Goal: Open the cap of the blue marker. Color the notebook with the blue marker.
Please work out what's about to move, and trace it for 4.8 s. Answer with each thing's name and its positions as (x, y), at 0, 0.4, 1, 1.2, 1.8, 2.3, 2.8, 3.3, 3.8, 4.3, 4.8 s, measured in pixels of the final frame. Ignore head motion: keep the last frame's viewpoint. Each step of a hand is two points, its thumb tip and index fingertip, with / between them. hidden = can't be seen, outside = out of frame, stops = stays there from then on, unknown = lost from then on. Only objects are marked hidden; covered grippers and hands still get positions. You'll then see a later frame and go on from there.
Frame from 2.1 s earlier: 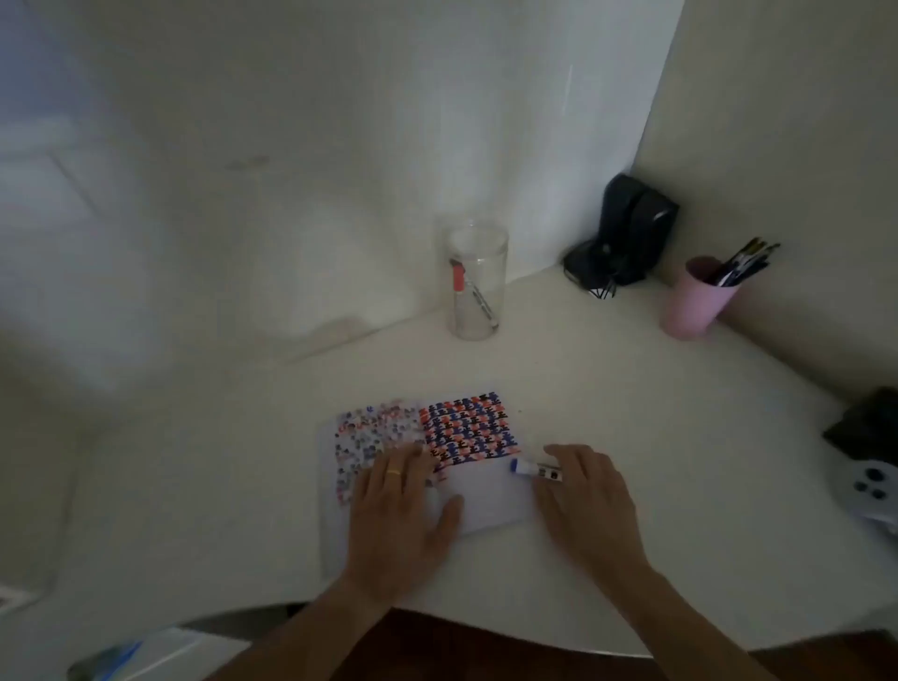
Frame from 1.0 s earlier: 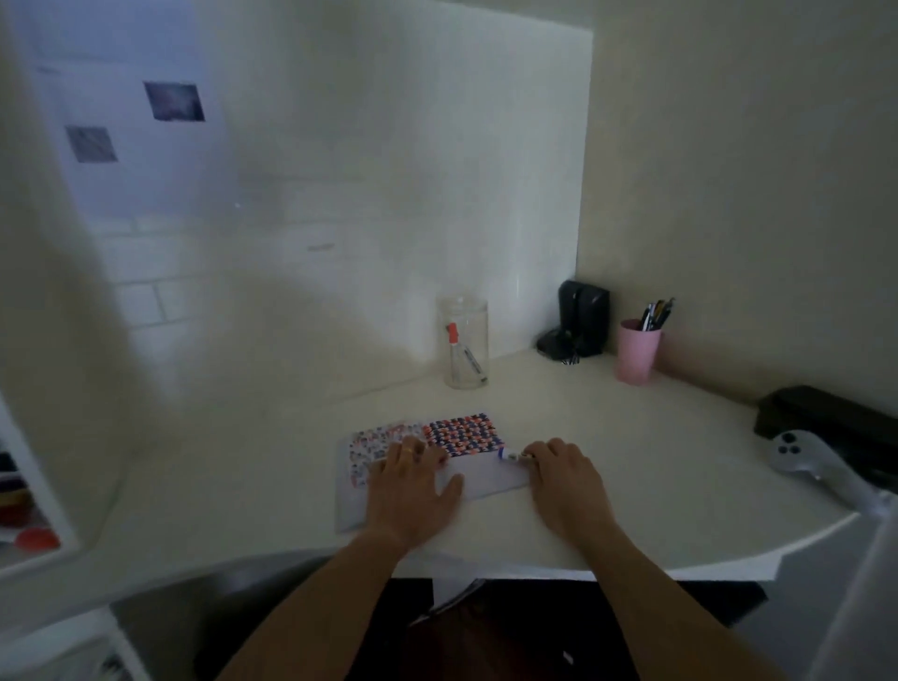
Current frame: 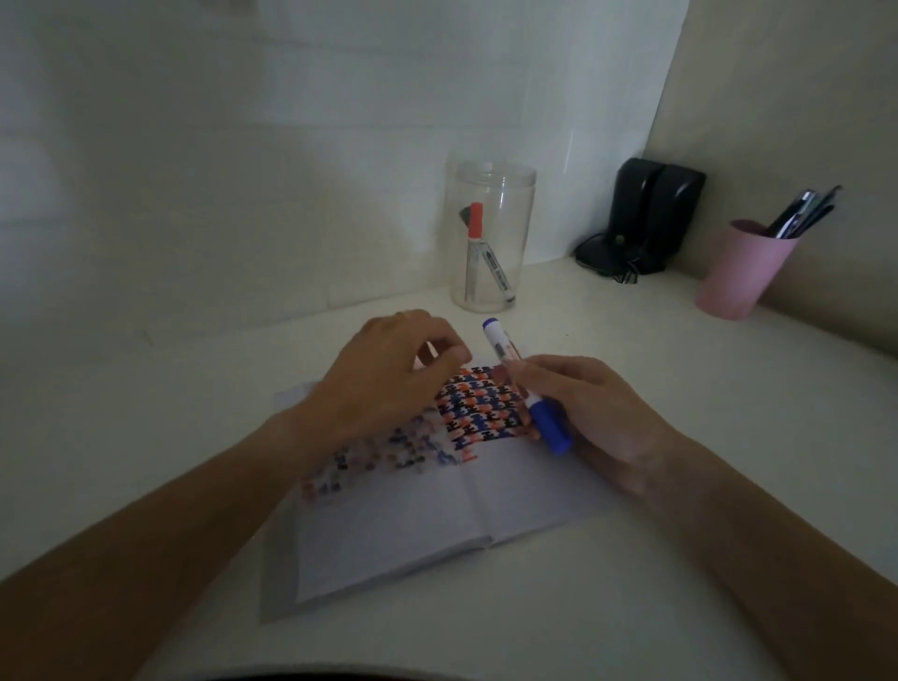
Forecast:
white-barrelled blue marker: (522, 379) (531, 357) (555, 335) (548, 347) (541, 347) (609, 336) (557, 361) (557, 398) stops
blue marker cap: (550, 428) (471, 383) (496, 362) (486, 360) (482, 360) (408, 337) (447, 394) stops
left hand: (460, 349)/(465, 359) (496, 393)/(482, 369) (482, 365)/(485, 371) (488, 363)/(458, 383) (479, 385)/(471, 379) (396, 342)/(405, 351) (463, 406)/(464, 384) (465, 408)/(467, 396) stops
right hand: (510, 366)/(496, 391) (516, 353)/(506, 365) (525, 327)/(512, 366) (516, 337)/(512, 384) (514, 338)/(505, 378) (588, 312)/(565, 331) (522, 368)/(515, 375) (504, 416)/(509, 417) stops

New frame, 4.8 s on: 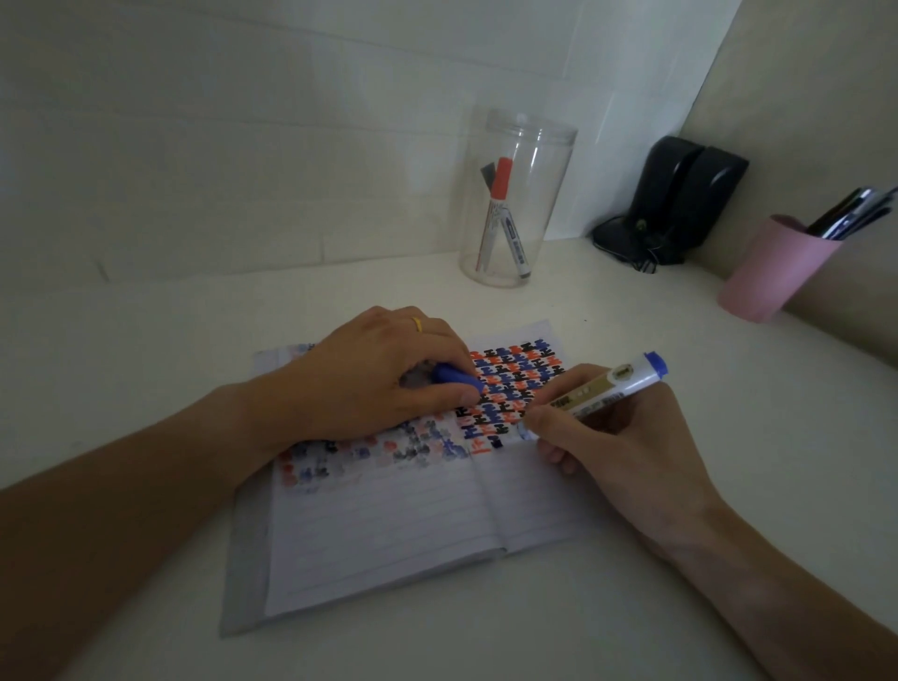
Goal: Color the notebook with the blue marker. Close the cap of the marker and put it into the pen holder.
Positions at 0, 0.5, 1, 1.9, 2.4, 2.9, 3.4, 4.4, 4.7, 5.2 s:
white-barrelled blue marker: (589, 396) (592, 393) (604, 293) (525, 318) (519, 332) (529, 341) (511, 365) (573, 72) (539, 183) (512, 225)
blue marker cap: (456, 378) (456, 377) (458, 377) (431, 297) (447, 304) (455, 310) (472, 285) outside (555, 108) (510, 162)
left hand: (481, 389)/(482, 377) (482, 387)/(482, 377) (485, 387)/(483, 376) (430, 313)/(430, 283) (435, 321)/(449, 288) (451, 321)/(461, 304) (457, 296)/(459, 231) (427, 306)/(427, 293) (431, 310)/(433, 301) (436, 315)/(438, 302)
right hand: (526, 410)/(534, 410) (531, 410)/(538, 414) (562, 296)/(558, 297) (560, 322)/(538, 301) (542, 333)/(524, 308) (545, 342)/(527, 315) (521, 367)/(515, 341) (600, 35)/outside (560, 107)/(558, 100) (552, 128)/(554, 119)

